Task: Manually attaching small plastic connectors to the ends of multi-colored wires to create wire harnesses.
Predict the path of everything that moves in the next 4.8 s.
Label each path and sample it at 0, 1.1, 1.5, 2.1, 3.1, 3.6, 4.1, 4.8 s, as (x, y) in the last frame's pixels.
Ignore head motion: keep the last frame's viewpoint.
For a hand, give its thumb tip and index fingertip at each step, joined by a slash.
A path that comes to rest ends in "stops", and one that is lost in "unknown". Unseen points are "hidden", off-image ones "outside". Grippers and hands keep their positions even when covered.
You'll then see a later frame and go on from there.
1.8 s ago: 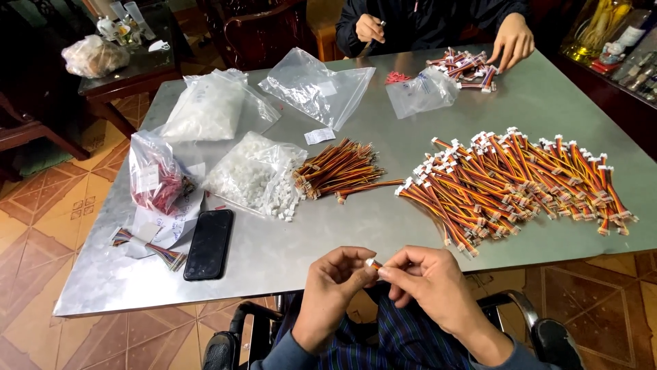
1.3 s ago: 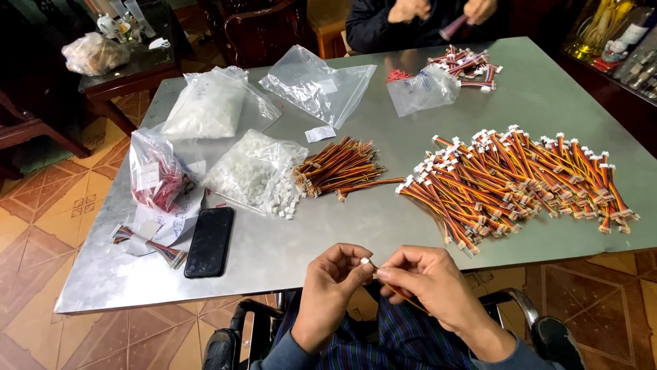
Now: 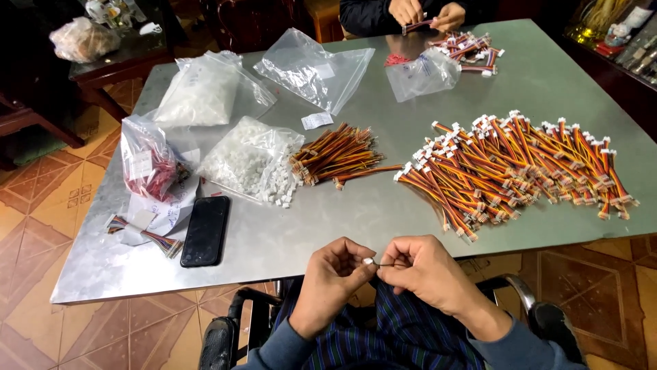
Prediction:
red, yellow and black wire cable: (395, 270) (387, 268) (387, 262) hidden (433, 190) hidden hidden hidden
small white plastic connector: (368, 261) (369, 255) (365, 251) (371, 254) (403, 174) hidden hidden hidden
red, yellow and black wire cable: (368, 172) (368, 172) (368, 172) (368, 172) (368, 172) (369, 180) (349, 183) (390, 215)
left hand: (375, 264)/(373, 259) (365, 254)/(370, 250) (361, 250)/(366, 248) (368, 249)/(372, 257) (332, 185)/(336, 184) (339, 181)/(342, 186) (338, 185)/(337, 192) (386, 258)/(366, 239)
right hand: (375, 271)/(387, 277) (376, 261)/(377, 265) (375, 259)/(371, 253) (374, 257)/(374, 265) (413, 189)/(416, 178) (413, 216)/(417, 211) (414, 214)/(417, 214) (374, 259)/(377, 262)

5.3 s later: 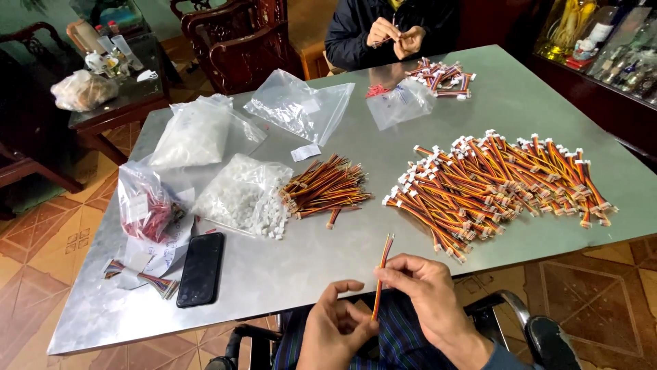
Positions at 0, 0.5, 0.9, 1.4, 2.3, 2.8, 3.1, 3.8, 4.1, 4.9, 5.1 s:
red, yellow and black wire cable: (381, 280) (380, 336) (389, 340) (404, 285) (399, 284) (384, 294) (384, 295) (390, 298) (389, 299) (384, 290) (385, 292)
left hand: (382, 322)/(364, 289) (366, 290)/(363, 289) (366, 292)/(361, 298) (293, 253)/(288, 242) (281, 251)/(282, 251) (357, 278)/(361, 276) (357, 279)/(364, 279) (363, 286)/(367, 279) (364, 287)/(368, 283) (355, 275)/(363, 274) (360, 276)/(364, 282)
right hand: (377, 274)/(378, 275) (360, 296)/(363, 307) (366, 302)/(377, 312) (383, 266)/(385, 275) (377, 274)/(382, 287) (374, 285)/(377, 299) (375, 287)/(377, 300) (376, 289)/(382, 301) (375, 290)/(380, 301) (372, 282)/(375, 296) (369, 284)/(374, 295)

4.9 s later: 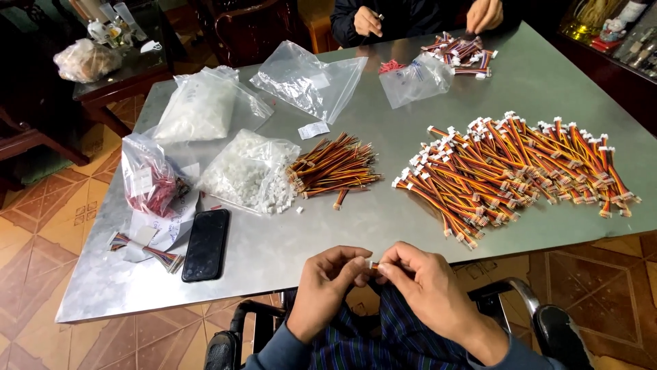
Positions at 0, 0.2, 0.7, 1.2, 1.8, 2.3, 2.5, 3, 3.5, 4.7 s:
small white plastic connector: (369, 263) (374, 265) (378, 249) hidden hidden hidden hidden hidden hidden hidden
red, yellow and black wire cable: hidden hidden hidden hidden hidden hidden hidden (353, 185) (371, 228) (385, 265)
left hand: (363, 258)/(372, 257) (368, 258)/(372, 265) (371, 251)/(371, 255) (334, 220)/(340, 216) (331, 166)/(337, 160) (320, 158)/(336, 144) (310, 163)/(327, 138) (304, 205)/(306, 187) (345, 248)/(339, 236) (379, 302)/(369, 271)
right hand: (380, 266)/(383, 279) (377, 267)/(382, 278) (384, 255)/(384, 265) (374, 234)/(368, 211) (365, 203)/(365, 175) (374, 194)/(372, 169) (375, 193)/(379, 169) (382, 191)/(381, 177) (396, 199)/(393, 183) (382, 259)/(385, 264)

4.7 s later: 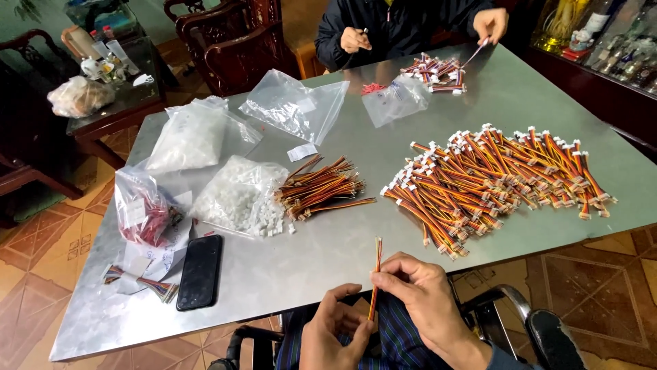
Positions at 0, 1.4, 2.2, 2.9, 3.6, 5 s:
red, yellow and black wire cable: (376, 283) (375, 341) (383, 299) (410, 296) (411, 301) (414, 315)
left hand: (372, 320)/(361, 289) (362, 290)/(358, 293) (354, 276)/(350, 289) (291, 229)/(284, 235) (346, 263)/(346, 264) (361, 279)/(370, 275)
right hand: (372, 276)/(376, 282) (357, 308)/(374, 319) (364, 292)/(368, 299) (377, 267)/(383, 283) (373, 274)/(377, 288) (378, 282)/(384, 297)

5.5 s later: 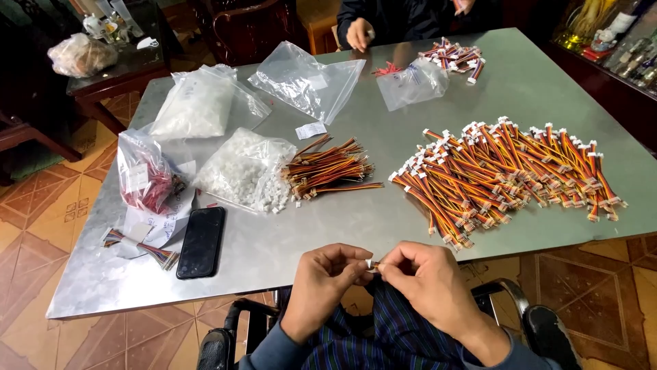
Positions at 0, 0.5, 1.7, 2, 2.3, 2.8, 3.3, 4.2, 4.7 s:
red, yellow and black wire cable: (402, 286) (393, 278) (394, 271) (396, 267) (396, 268) (397, 269) (393, 276) (408, 302) (405, 302)
left hand: (367, 261)/(372, 258) (366, 258)/(371, 258) (367, 258)/(375, 260) (366, 256)/(373, 256) (367, 257)/(373, 258) (365, 252)/(372, 262) stops
right hand: (383, 267)/(385, 280) (380, 262)/(382, 272) (377, 266)/(376, 272) (377, 263)/(380, 274) (376, 265)/(375, 273) (376, 263)/(379, 275) (374, 261)/(375, 271) (372, 261)/(373, 272) (369, 269)/(373, 274)

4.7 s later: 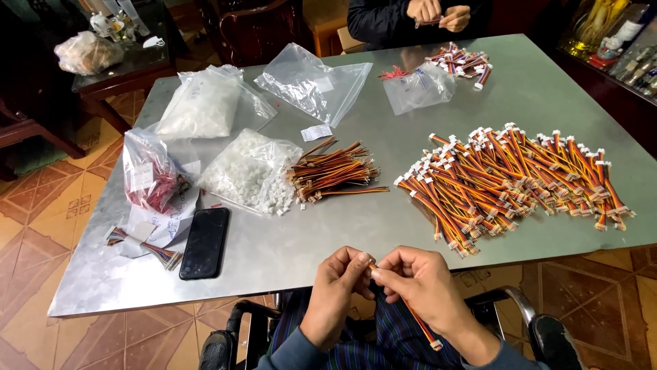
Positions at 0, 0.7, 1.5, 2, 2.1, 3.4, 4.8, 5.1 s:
red, yellow and black wire cable: (410, 307) (405, 308) (445, 233) (444, 230) (447, 225) hidden hidden hidden
small white plastic connector: (371, 262) (369, 261) (412, 199) (413, 193) (417, 188) hidden hidden hidden
red, yellow and black wire cable: (354, 190) (354, 190) (354, 190) (357, 195) (360, 192) (377, 299) (401, 270) (402, 272)
left hand: (366, 254)/(371, 268) (363, 253)/(369, 265) (322, 193)/(322, 196) (334, 203)/(337, 210) (333, 204)/(337, 209) (363, 289)/(359, 270) (304, 205)/(299, 206) (325, 229)/(330, 229)
right hand: (373, 272)/(377, 278) (371, 267)/(378, 280) (421, 206)/(425, 216) (421, 203)/(425, 214) (424, 194)/(425, 202) (368, 269)/(376, 279) (379, 259)/(385, 271) (382, 260)/(387, 272)

